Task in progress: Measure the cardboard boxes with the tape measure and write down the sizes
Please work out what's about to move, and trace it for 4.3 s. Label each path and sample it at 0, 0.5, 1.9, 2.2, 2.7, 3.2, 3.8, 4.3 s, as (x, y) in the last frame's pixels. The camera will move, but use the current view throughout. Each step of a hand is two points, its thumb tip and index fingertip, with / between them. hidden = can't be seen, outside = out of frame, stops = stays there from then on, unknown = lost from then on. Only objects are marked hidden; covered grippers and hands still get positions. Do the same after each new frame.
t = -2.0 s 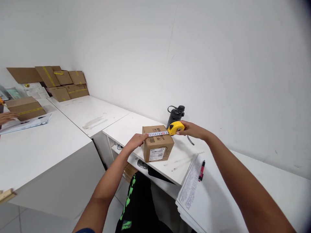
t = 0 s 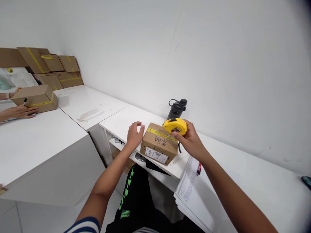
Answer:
yellow tape measure: (175, 127) (186, 133) (214, 174) (212, 168) (210, 166) (207, 158) stops
red and black pen: (199, 169) (199, 169) (199, 169) (221, 153) (235, 138) (229, 144) (226, 145) (226, 146)
left hand: (145, 126)/(144, 124) (153, 123)/(147, 129) (213, 164)/(218, 167) (226, 167)/(216, 167) (222, 167)/(213, 167) (217, 158)/(210, 160) stops
right hand: (175, 132)/(179, 120) (186, 140)/(190, 123) (209, 181)/(213, 171) (215, 160)/(207, 154) (229, 144)/(228, 140) (212, 142)/(211, 149) (210, 143)/(208, 148) (210, 143)/(208, 148)

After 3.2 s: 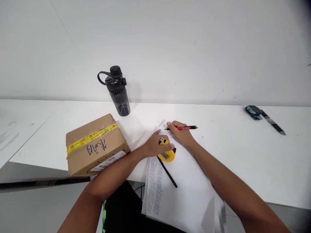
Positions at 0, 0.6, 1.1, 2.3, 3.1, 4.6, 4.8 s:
yellow tape measure: (166, 150) (167, 151) (167, 151) (167, 150) (166, 148) (153, 181) (141, 203)
red and black pen: (182, 128) (181, 128) (181, 128) (182, 128) (189, 126) (164, 155) (164, 155)
left hand: (175, 147)/(170, 150) (176, 147)/(168, 150) (176, 146)/(168, 150) (176, 147)/(169, 150) (175, 144)/(168, 146) (149, 188)/(147, 171) outside/(134, 201)
right hand: (167, 124)/(169, 131) (166, 126)/(166, 131) (166, 125)/(167, 131) (168, 124)/(169, 131) (175, 120)/(173, 125) (160, 179)/(149, 167) (147, 197)/(141, 165)

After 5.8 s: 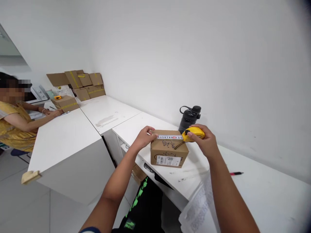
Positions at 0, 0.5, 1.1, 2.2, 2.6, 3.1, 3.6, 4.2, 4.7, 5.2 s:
yellow tape measure: (193, 134) (194, 136) (193, 143) (189, 139) (188, 150) (194, 148) (158, 145) (153, 138) (158, 141) (161, 130)
small cardboard box with yellow tape: (169, 149) (169, 149) (169, 149) (167, 147) (160, 145) (157, 139) (157, 148) stops
left hand: (157, 135)/(155, 131) (158, 135)/(150, 129) (156, 126)/(151, 130) (170, 125)/(172, 134) (182, 142)/(179, 152) (171, 123)/(167, 124) (169, 123)/(166, 126) (168, 126)/(168, 129) (166, 125)/(167, 128) (159, 125)/(162, 128)
right hand: (187, 133)/(190, 128) (190, 134)/(192, 130) (187, 147)/(187, 132) (191, 130)/(186, 129) (184, 154)/(187, 140) (186, 150)/(203, 135) (152, 145)/(153, 138) (143, 135)/(149, 133) (153, 141)/(157, 132) (158, 134)/(159, 123)

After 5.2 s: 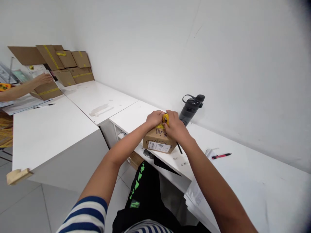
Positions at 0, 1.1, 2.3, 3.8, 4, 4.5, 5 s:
yellow tape measure: (166, 119) (182, 119) (194, 124) stops
left hand: (164, 114)/(166, 117) (164, 113)/(162, 124) (158, 122)/(151, 128) stops
right hand: (165, 124)/(165, 111) (180, 127)/(184, 112) (193, 129)/(188, 118) stops

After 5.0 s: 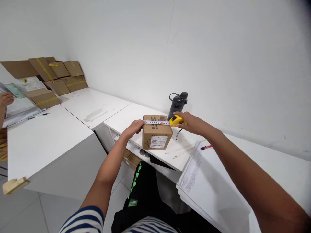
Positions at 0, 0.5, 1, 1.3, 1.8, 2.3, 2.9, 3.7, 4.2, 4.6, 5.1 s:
yellow tape measure: (177, 120) (180, 122) (199, 188) (208, 170) (212, 154) (212, 152) (213, 152) (213, 153) (213, 153) (213, 154) (213, 157)
red and black pen: (207, 147) (207, 147) (207, 147) (207, 147) (223, 131) (224, 147) (226, 146) (227, 145) (228, 145) (229, 144) (227, 147)
left hand: (145, 121)/(141, 126) (145, 121)/(139, 126) (197, 193)/(192, 178) (215, 179)/(211, 166) (218, 159)/(214, 152) (219, 156)/(211, 152) (221, 157)/(212, 153) (222, 158)/(212, 153) (222, 158)/(212, 153) (221, 159)/(213, 153) (221, 165)/(215, 157)
right hand: (178, 124)/(174, 115) (181, 126)/(179, 116) (190, 190)/(199, 181) (222, 183)/(210, 162) (226, 135)/(222, 135) (215, 135)/(212, 138) (214, 137)/(211, 142) (216, 137)/(212, 142) (217, 137)/(213, 142) (218, 137)/(214, 143) (220, 137)/(215, 139)

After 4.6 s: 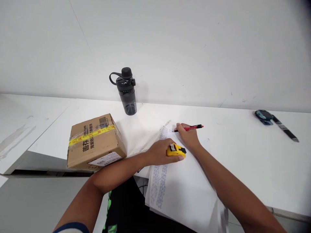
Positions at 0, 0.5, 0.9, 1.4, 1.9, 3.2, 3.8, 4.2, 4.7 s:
yellow tape measure: (176, 151) (177, 157) outside outside (115, 140) (101, 160) (109, 144) (71, 142) (63, 151)
small cardboard box with yellow tape: (96, 143) (96, 143) (96, 143) (96, 143) (96, 143) (96, 143) (63, 172) (62, 201) (62, 201)
red and black pen: (189, 127) (188, 134) (162, 156) stops
left hand: (185, 159)/(176, 149) (186, 167)/(179, 154) outside/(161, 216) outside/(46, 222) (57, 157)/(60, 165) (84, 122)/(87, 128) (48, 170)/(59, 141) (44, 169)/(63, 152) (49, 161)/(63, 152)

